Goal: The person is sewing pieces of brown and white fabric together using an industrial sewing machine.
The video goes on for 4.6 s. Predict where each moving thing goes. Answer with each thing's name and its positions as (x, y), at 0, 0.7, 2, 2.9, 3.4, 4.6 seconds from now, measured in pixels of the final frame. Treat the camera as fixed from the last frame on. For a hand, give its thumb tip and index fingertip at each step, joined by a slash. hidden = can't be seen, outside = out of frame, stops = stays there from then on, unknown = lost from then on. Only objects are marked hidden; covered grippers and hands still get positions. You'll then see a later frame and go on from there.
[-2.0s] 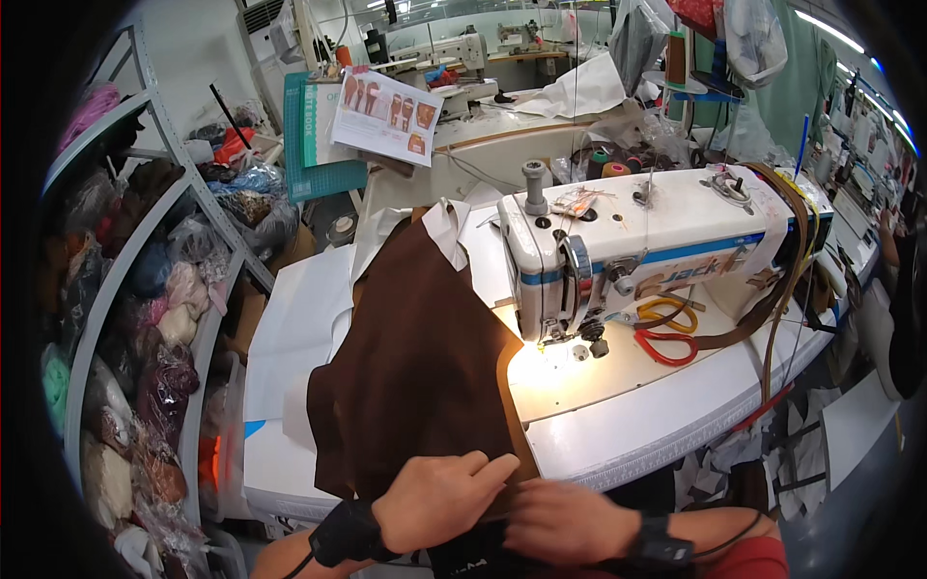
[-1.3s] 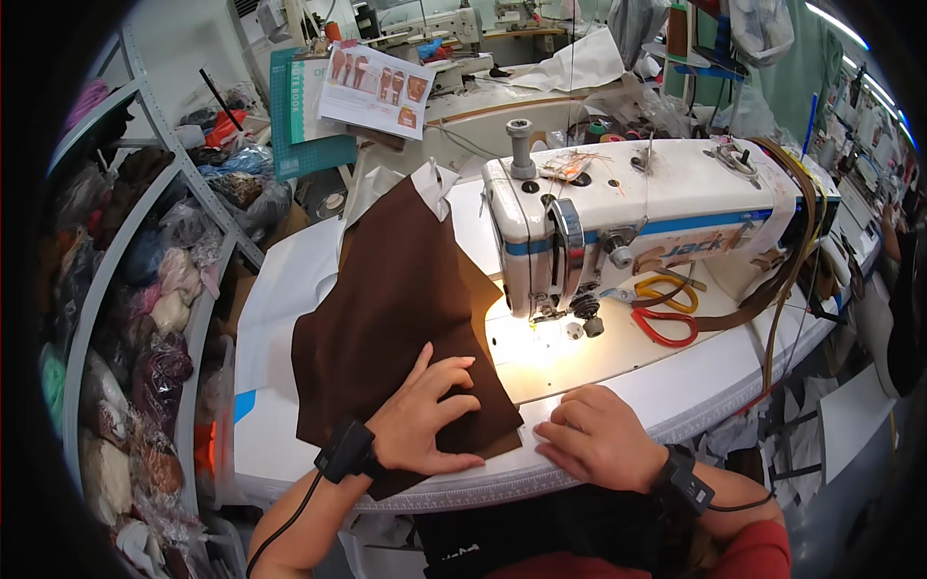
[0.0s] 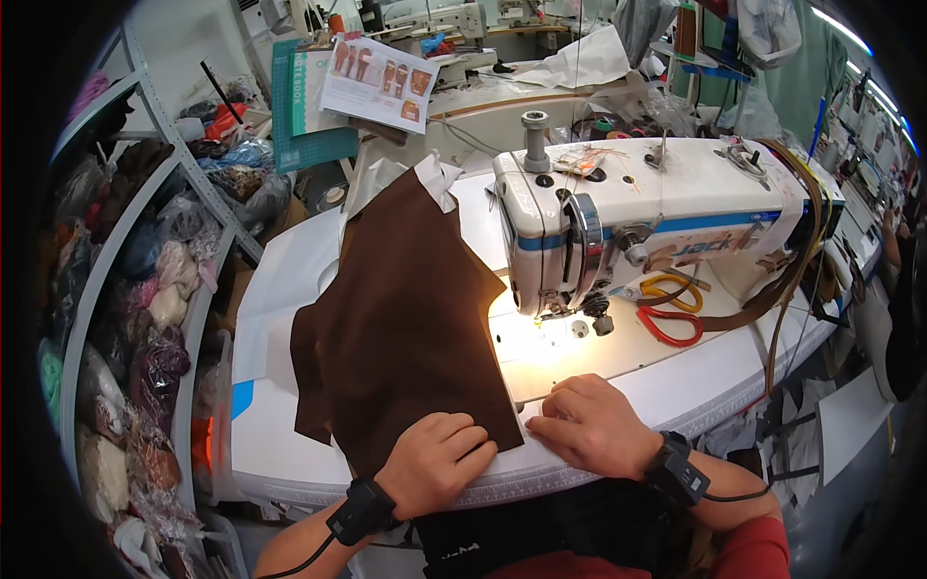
large brown fabric piece: (401, 321) (404, 319) (405, 314) (405, 312) (408, 314) (411, 295)
left hand: (475, 463)/(491, 447) (500, 454)/(499, 446) (495, 444)/(495, 436) (514, 421)/(516, 415) (519, 433)/(523, 424) (499, 403)/(514, 391)
right hand: (545, 434)/(537, 427) (537, 443)/(524, 431) (526, 440)/(512, 426) (530, 472)/(530, 457) (557, 430)/(544, 414) (565, 412)/(548, 401)

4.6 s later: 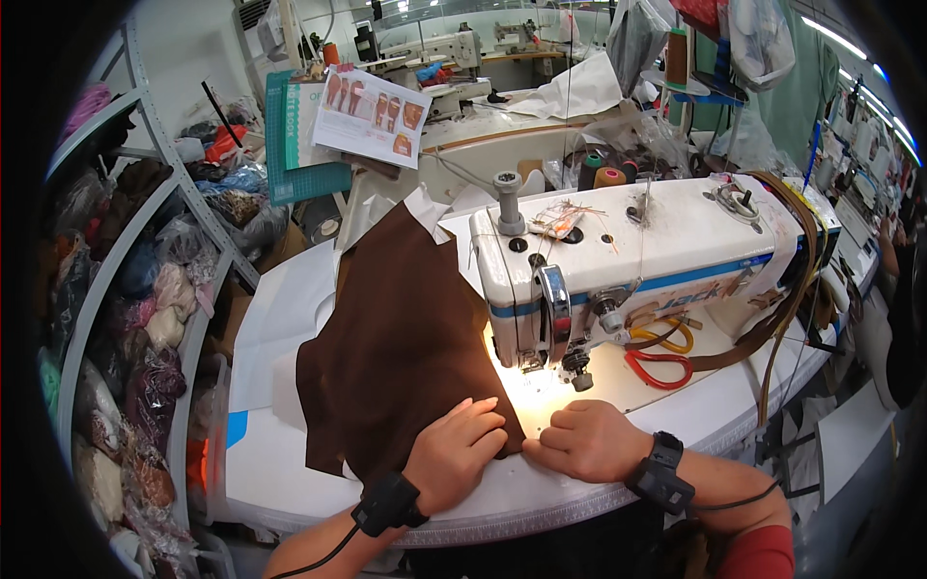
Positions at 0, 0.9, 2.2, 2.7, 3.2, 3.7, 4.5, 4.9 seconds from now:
large brown fabric piece: (397, 340) (405, 317) (403, 316) (400, 309) (399, 301) (402, 296) (400, 286) (391, 303)
left hand: (485, 446)/(498, 435) (511, 431)/(519, 416) (513, 429)/(519, 414) (500, 432)/(523, 415) (501, 413)/(515, 403) (499, 413)/(513, 405) (491, 388)/(499, 385) (490, 397)/(495, 380)
right hand: (550, 455)/(532, 445) (548, 417)/(554, 415) (549, 415)/(556, 412) (556, 419)/(550, 418) (561, 439)/(550, 413) (561, 425)/(554, 411) (555, 415)/(550, 399) (560, 404)/(552, 394)

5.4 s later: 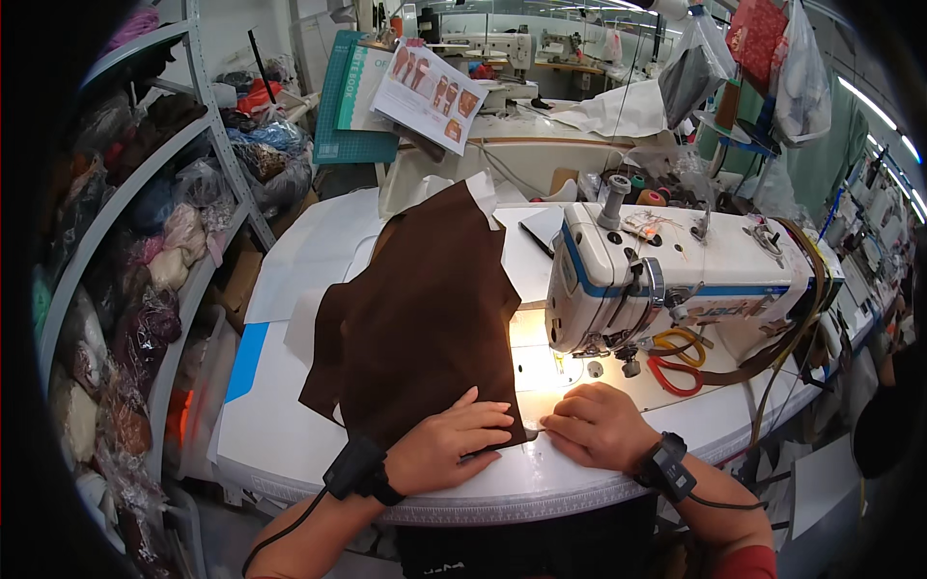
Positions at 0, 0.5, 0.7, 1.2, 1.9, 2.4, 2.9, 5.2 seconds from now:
large brown fabric piece: (424, 318) (426, 312) (420, 313) (354, 288) (261, 407) (283, 195) outside hidden
left hand: (496, 457)/(507, 440) (510, 455)/(509, 428) (502, 445)/(505, 427) (262, 302)/(265, 284) outside (197, 143)/(141, 42) (410, 263)/(259, 171) outside/(755, 493)
right hand: (556, 431)/(551, 423) (529, 446)/(525, 436) (519, 442)/(520, 431) (517, 435)/(515, 415) (430, 233)/(475, 45) unknown

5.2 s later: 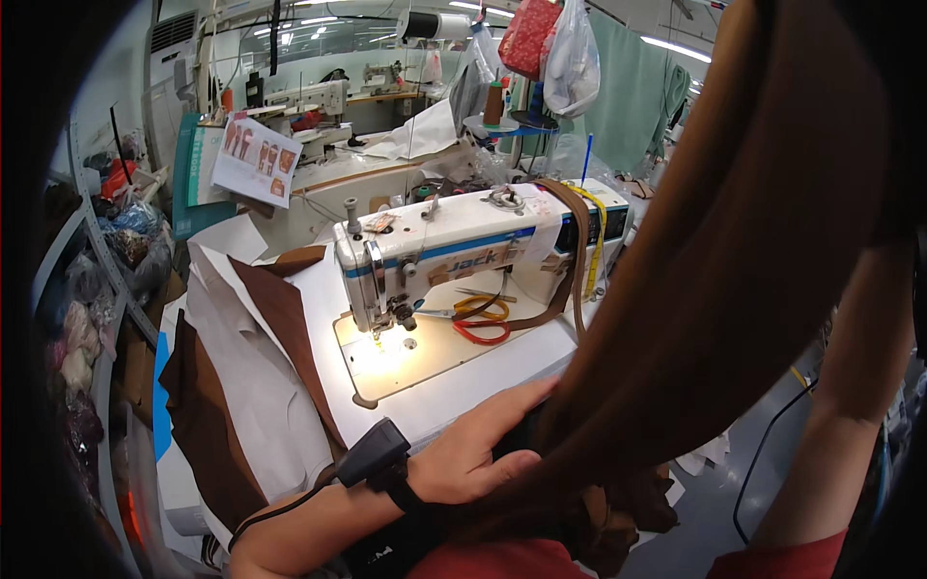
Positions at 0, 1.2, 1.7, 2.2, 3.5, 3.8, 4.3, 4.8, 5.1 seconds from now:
large brown fabric piece: (710, 289) (747, 317) (738, 297) (701, 346) hidden hidden hidden hidden hidden
brown and tan fabric piece: (210, 427) (210, 427) (210, 427) (210, 427) (210, 427) (210, 427) (198, 439) (161, 279) (138, 150)
white fabric sheet: (253, 369) (253, 369) (253, 369) (253, 369) (253, 369) (253, 369) (253, 369) (125, 396) (85, 331)
left hand: (536, 462)/(544, 380) (629, 429)/(632, 353) (612, 384)/(612, 364) (532, 381)/(546, 357) (223, 495)/(201, 477) (277, 543)/(240, 539) (281, 540)/(267, 531) (160, 441)/(79, 423) unknown

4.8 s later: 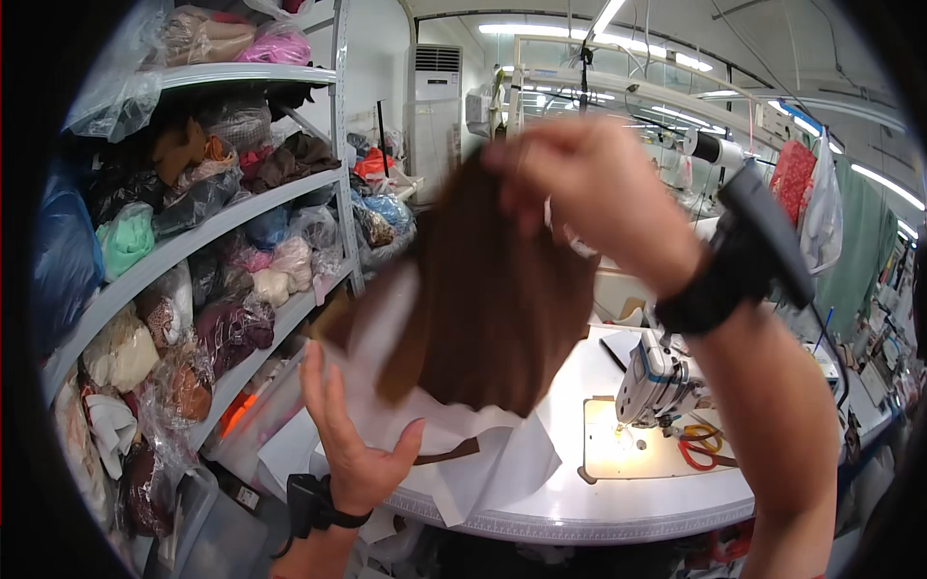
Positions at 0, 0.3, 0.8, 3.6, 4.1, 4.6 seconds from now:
brown and tan fabric piece: (485, 297) (499, 176) (588, 212) (740, 458) hidden hidden
white fabric sheet: (388, 362) (376, 289) (441, 324) (548, 278) (590, 317) (587, 312)
left hand: (418, 421)/(345, 363) (411, 381)/(300, 318) (373, 340)/(336, 295) (498, 244)/(509, 225) (585, 336)/(580, 316) (581, 333)/(589, 330)
right hand: (504, 170)/(508, 180) outside outside unknown

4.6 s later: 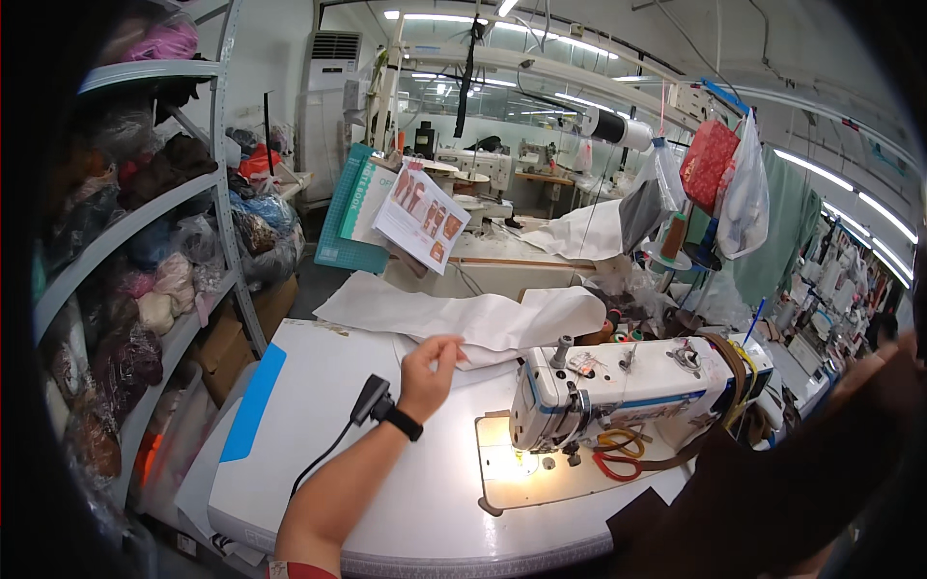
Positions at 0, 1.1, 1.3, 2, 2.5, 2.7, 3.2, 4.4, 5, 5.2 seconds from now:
brown and tan fabric piece: hidden (422, 503) (422, 507) (435, 546) (429, 519) (435, 524) (402, 501) (408, 539) (447, 559) outside
left hand: (446, 350)/(456, 345) (452, 504)/(392, 442) (374, 467)/(386, 452) (364, 512)/(389, 502) (202, 494)/(231, 490) outside (394, 413)/(394, 384) (197, 433)/(187, 383) (315, 508)/(287, 501) outside

